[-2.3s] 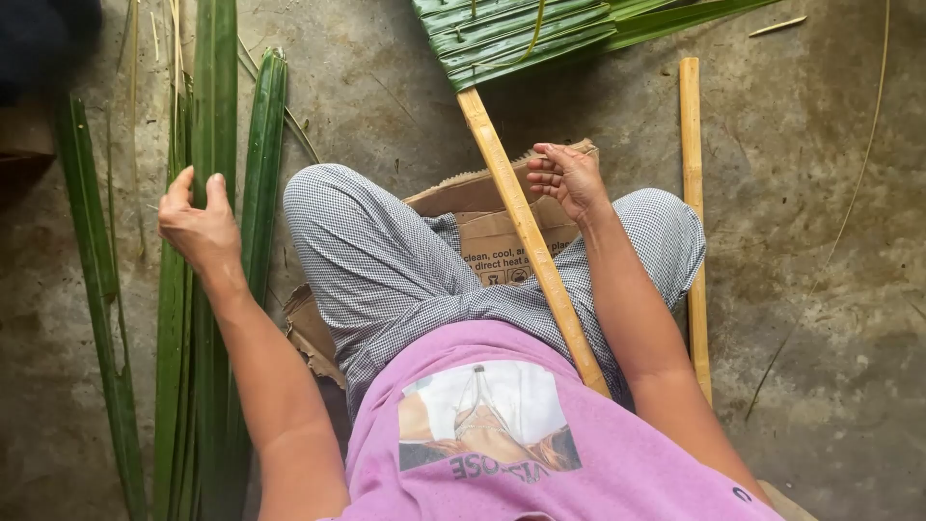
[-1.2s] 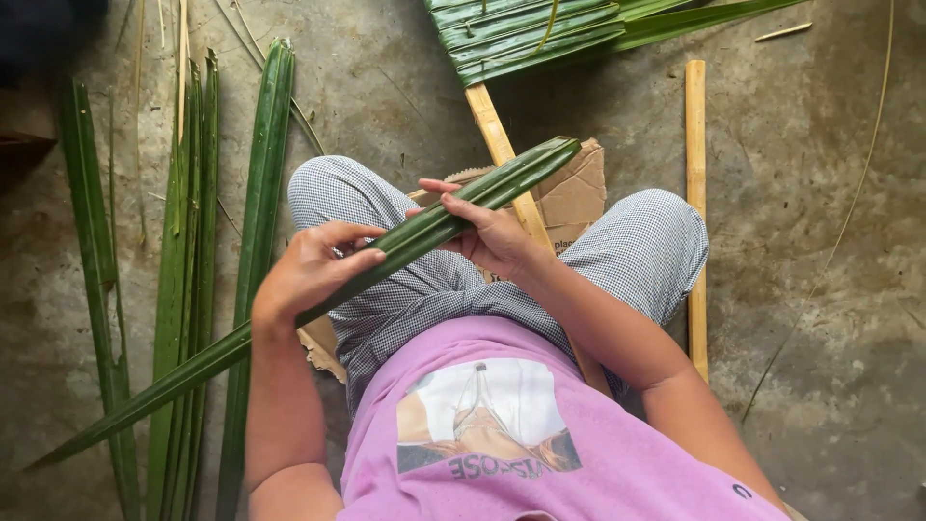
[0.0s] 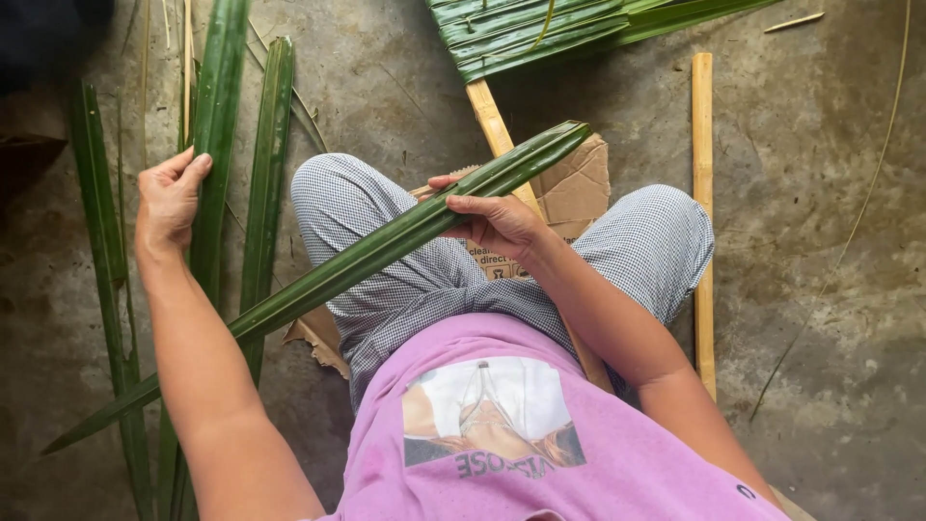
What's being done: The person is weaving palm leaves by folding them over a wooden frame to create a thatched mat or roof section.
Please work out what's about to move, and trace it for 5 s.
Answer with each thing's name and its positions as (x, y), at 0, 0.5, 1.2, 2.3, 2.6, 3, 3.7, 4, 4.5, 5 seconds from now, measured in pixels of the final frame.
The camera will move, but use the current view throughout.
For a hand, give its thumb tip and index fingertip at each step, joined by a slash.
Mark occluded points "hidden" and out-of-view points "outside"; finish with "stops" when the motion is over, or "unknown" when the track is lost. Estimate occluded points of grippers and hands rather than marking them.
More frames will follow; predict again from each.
long green palm leaf: (326, 281) (319, 272) (357, 183) (379, 169) (378, 173) (369, 178) (378, 170) stops
long green palm leaf: (207, 224) (282, 158) (371, 163) (386, 129) (382, 135) (379, 136) (381, 142) (390, 139) (396, 144) (396, 147)
left hand: (208, 158)/(195, 145) (251, 162)/(237, 104) (469, 157)/(474, 121) (467, 102)/(475, 77) (472, 106)/(480, 80) (481, 108)/(487, 84) (487, 148)/(470, 93) (485, 146)/(472, 95) (487, 147)/(472, 97) (481, 149)/(464, 100)
right hand: (447, 203)/(431, 184) (460, 188)/(443, 163) (497, 175)/(493, 109) (514, 114)/(507, 114) (510, 114)/(505, 117) (523, 104)/(515, 107) (546, 74)/(544, 76) (546, 76)/(543, 80) (522, 80)/(528, 112) (509, 82)/(508, 87)

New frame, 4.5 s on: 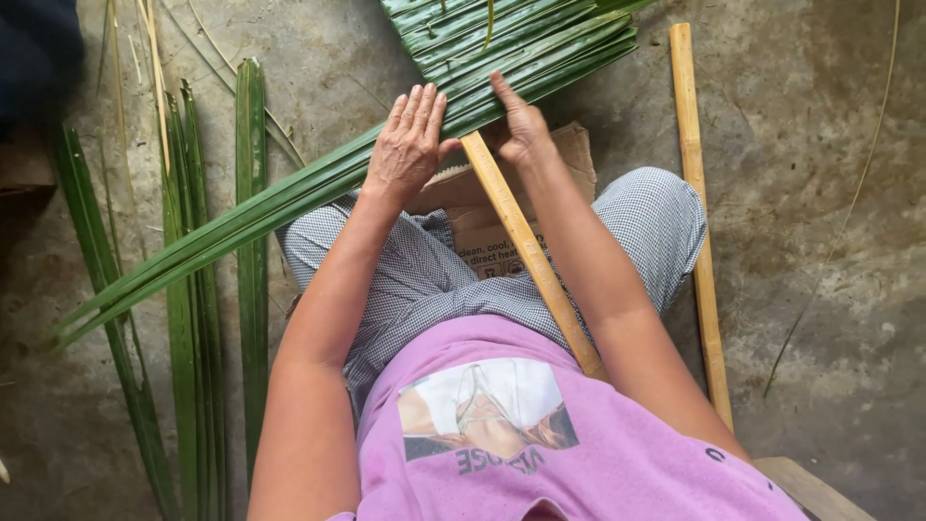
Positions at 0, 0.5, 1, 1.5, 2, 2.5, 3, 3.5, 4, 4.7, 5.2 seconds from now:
long green palm leaf: (359, 171) (358, 176) (359, 176) (356, 178) (381, 167) (485, 109) (552, 83) (545, 81) (553, 102) stops
long green palm leaf: (352, 158) (351, 163) (352, 159) (348, 164) (373, 145) (485, 88) (544, 64) (536, 61) (545, 84) stops
left hand: (464, 143)/(443, 93) (458, 146)/(434, 98) (403, 132)/(406, 135) (463, 85)/(438, 120) (460, 80)/(436, 108) (466, 76)/(454, 96) (465, 84)/(449, 102) (464, 86)/(455, 100) (444, 91)/(432, 98) (443, 87)/(427, 106) (429, 83)/(432, 93)
right hand: (490, 71)/(505, 101) (478, 74)/(480, 79) (477, 74)/(490, 100) (475, 83)/(476, 92) (473, 78)/(482, 100) (507, 96)/(471, 142) (648, 28)/(653, 29) (556, 32)/(558, 58) (557, 73)/(562, 76) (561, 74)/(566, 105) (557, 75)/(562, 113)

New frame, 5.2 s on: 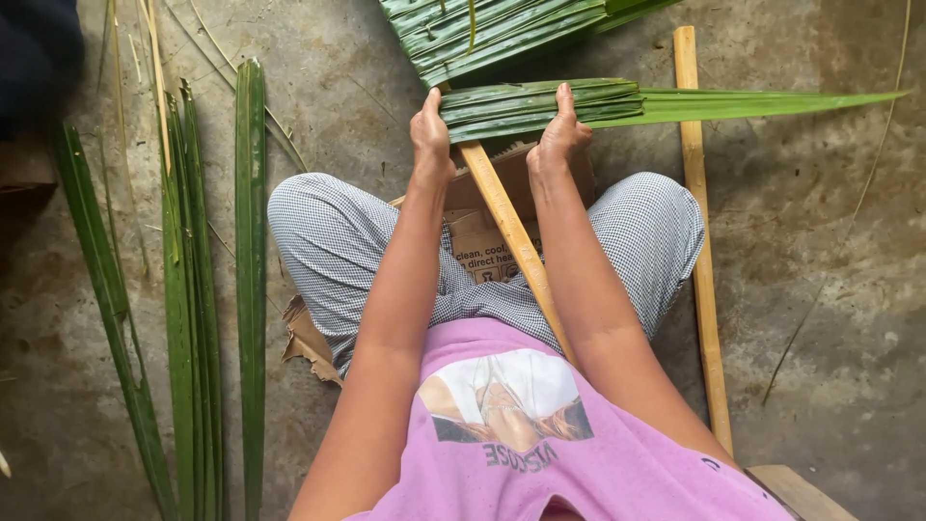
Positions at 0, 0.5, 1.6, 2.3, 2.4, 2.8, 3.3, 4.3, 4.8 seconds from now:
long green palm leaf: (557, 113) (554, 114) (542, 104) (543, 87) (544, 82) (542, 69) (542, 73) (542, 72) hidden
long green palm leaf: (550, 94) (546, 94) (535, 83) (536, 66) (536, 60) (533, 50) (534, 53) (533, 52) hidden
palm thatch panel on wooden slat: (441, 81) (441, 81) (441, 81) (441, 81) (441, 81) (448, 70) (448, 74) (445, 74) (456, 69)
left hand: (434, 91)/(437, 100) (421, 114)/(442, 113) (421, 93)/(438, 102) (414, 68)/(405, 103) (428, 68)/(409, 98) (433, 70)/(411, 104) (439, 69)/(412, 85) (448, 64)/(437, 79) unknown
right hand: (564, 83)/(567, 122) (561, 81)/(563, 118) (553, 72)/(549, 113) (550, 54)/(539, 74) (546, 48)/(548, 51) (540, 36)/(545, 40) (541, 39)/(545, 41) (470, 66)/(473, 73) (473, 65)/(483, 79)

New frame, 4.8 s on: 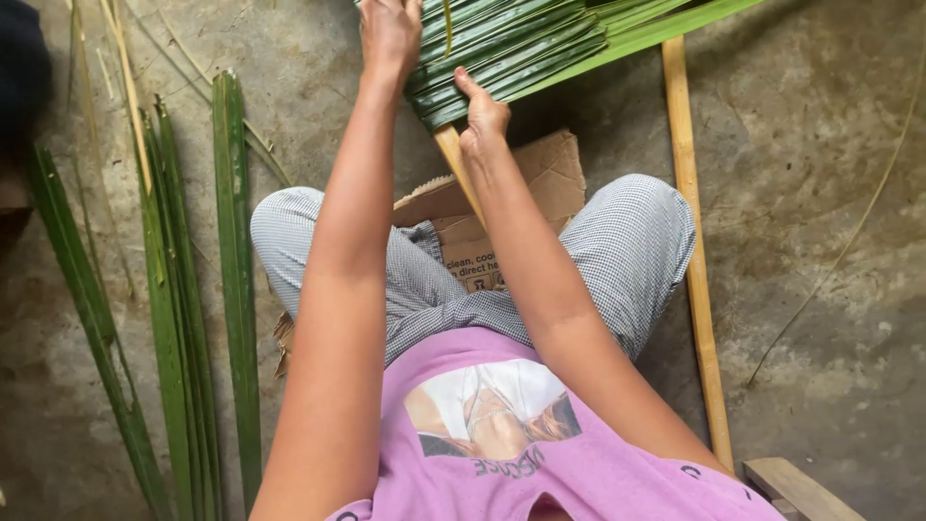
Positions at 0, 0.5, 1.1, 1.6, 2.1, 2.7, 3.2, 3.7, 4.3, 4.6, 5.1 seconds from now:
palm thatch panel on wooden slat: (431, 81) (435, 82) (432, 76) (433, 79) (436, 78) (439, 66) (443, 62) (444, 68) (447, 74) (448, 74) (454, 78)
thin green stitching strip: (447, 22) (435, 18) (441, 37) (483, 31) (529, 44) (431, 24) (489, 38) (516, 42) (534, 38) (539, 39) (544, 36)
right hand: (453, 69)/(464, 82) (456, 69)/(463, 81) (456, 64)/(472, 84) (451, 77)/(460, 69) (456, 74)/(465, 70) (463, 49)/(471, 54) (468, 44)/(476, 49) (468, 53)/(475, 55) (471, 61)/(479, 67) (472, 60)/(480, 71) (477, 63)/(484, 73)

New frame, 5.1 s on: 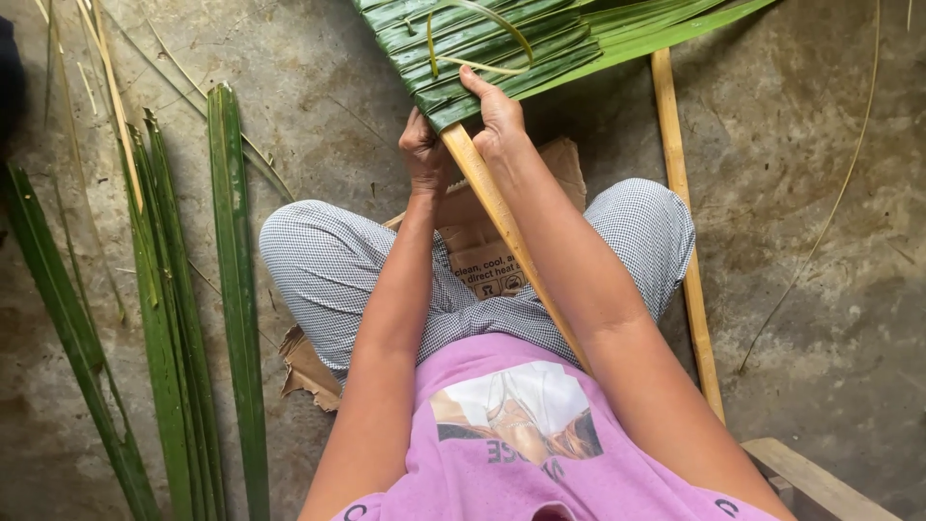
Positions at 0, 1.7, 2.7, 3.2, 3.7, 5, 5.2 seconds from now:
pair of green palm leaves: (239, 301) (239, 301) (239, 301) (239, 301) (239, 301) (239, 301) (237, 324)
palm thatch panel on wooden slat: (435, 81) (445, 84) (438, 98) (433, 90) (439, 78) (433, 103) (433, 103)
thin green stitching strip: (521, 41) hidden (498, 68) (527, 96) (516, 80) (462, 59) (462, 59)
right hand: (457, 67)/(463, 77) (458, 80)/(463, 82) (466, 106)/(459, 86) (449, 78)/(455, 74) (458, 71)/(462, 90) (547, 168)/(526, 177) (547, 168)/(530, 174)

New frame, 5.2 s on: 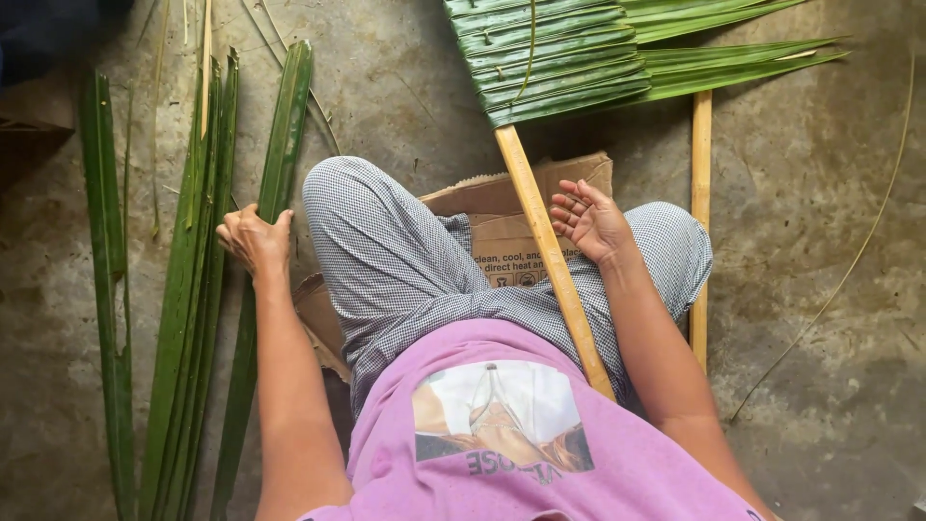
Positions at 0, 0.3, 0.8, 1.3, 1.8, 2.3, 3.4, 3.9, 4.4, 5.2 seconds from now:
pair of green palm leaves: (260, 260) (241, 242) (218, 228) (377, 176) (414, 158) (405, 184) (384, 187) (392, 185) (407, 183) (380, 185)
left hand: (288, 215)/(254, 207) (254, 195)/(241, 197) (187, 180)/(225, 184) (409, 189)/(404, 155) (442, 157)/(441, 132) (460, 157)/(476, 119) (494, 156)/(505, 129) (497, 179)/(488, 140) (494, 177)/(490, 142) (481, 152)/(463, 164)
right hand: (581, 178)/(563, 183) (583, 178)/(566, 181) (589, 175)/(577, 174) (489, 176)/(494, 104) (535, 157)/(537, 117) (530, 161)/(529, 134) (553, 134)/(551, 142) (559, 129)/(558, 129) (550, 127)/(547, 132) (526, 132)/(532, 140)

